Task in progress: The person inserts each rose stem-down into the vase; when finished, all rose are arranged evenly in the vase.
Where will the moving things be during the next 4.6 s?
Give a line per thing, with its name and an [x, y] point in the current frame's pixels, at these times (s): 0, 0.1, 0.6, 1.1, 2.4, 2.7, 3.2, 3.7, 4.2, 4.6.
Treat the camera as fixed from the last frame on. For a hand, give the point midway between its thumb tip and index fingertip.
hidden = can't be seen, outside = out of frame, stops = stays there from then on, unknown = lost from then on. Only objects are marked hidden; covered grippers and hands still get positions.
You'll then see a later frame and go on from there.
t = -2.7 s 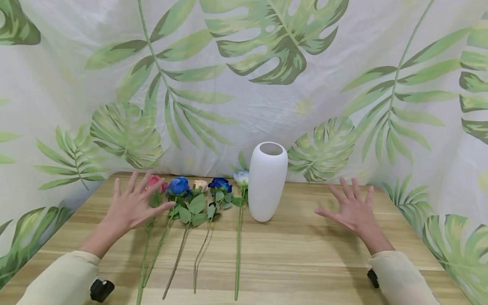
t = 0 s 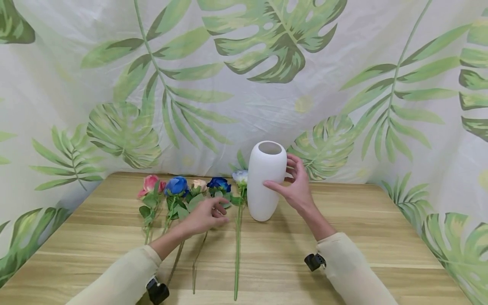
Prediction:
pale blue-white rose: [241, 201] [241, 201] [241, 201] [241, 201] [235, 194] [233, 192] [229, 186] [224, 178] [217, 166] [209, 163]
left hand: [221, 210] [222, 210] [226, 211] [229, 212] [224, 202] [222, 200] [219, 200] [214, 196] [212, 187] [207, 182]

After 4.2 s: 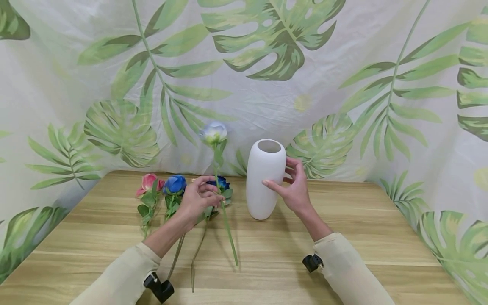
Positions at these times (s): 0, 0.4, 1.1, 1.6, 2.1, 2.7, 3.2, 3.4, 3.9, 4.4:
pale blue-white rose: [216, 164] [208, 162] [196, 159] [189, 151] [173, 138] [166, 123] [168, 120] [166, 117] [163, 112] [157, 104]
left hand: [211, 186] [206, 181] [199, 173] [193, 163] [184, 152] [184, 138] [185, 135] [185, 134] [184, 131] [185, 124]

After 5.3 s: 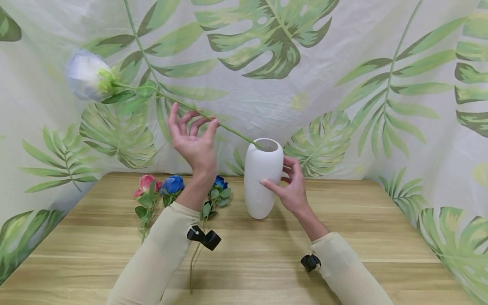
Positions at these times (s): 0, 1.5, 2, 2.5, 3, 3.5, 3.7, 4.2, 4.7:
pale blue-white rose: [158, 93] [208, 97] [214, 97] [221, 98] [233, 100] [241, 103] [243, 105] [243, 100] [243, 101]
left hand: [190, 111] [225, 122] [225, 119] [229, 121] [237, 125] [243, 128] stops

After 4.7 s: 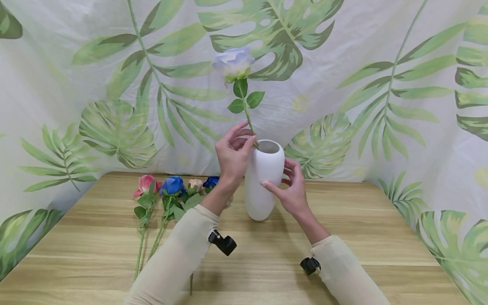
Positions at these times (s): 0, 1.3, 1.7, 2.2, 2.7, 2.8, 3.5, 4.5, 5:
pale blue-white rose: [245, 102] [245, 104] [245, 104] [243, 106] [245, 106] [245, 106] [255, 110] [259, 125] [256, 123]
left hand: [244, 130] [240, 122] [240, 121] [240, 120] [241, 121] [241, 121] [251, 126] [250, 132] [249, 131]

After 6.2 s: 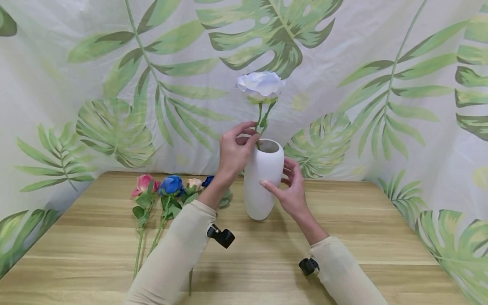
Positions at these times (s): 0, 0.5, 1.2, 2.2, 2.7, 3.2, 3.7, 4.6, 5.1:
pale blue-white rose: [258, 124] [265, 134] [281, 138] stops
dark blue rose: [208, 182] [208, 182] [208, 182] [208, 182] [208, 182] [208, 182] [208, 182] [215, 188] [214, 166]
left hand: [251, 130] [252, 137] [239, 143] [219, 169] [214, 179] [206, 200] [203, 215] [202, 200] [202, 181]

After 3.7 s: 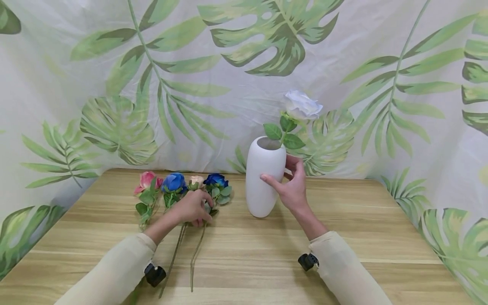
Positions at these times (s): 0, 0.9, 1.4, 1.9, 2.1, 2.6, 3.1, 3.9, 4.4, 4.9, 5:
dark blue rose: [213, 201] [217, 185] [215, 163] [210, 147] [208, 142] [202, 132] [191, 122] [172, 108] [166, 104] [164, 96] [163, 95]
left hand: [206, 213] [204, 198] [204, 179] [203, 167] [202, 162] [199, 149] [194, 139] [185, 126] [182, 120] [182, 111] [181, 110]

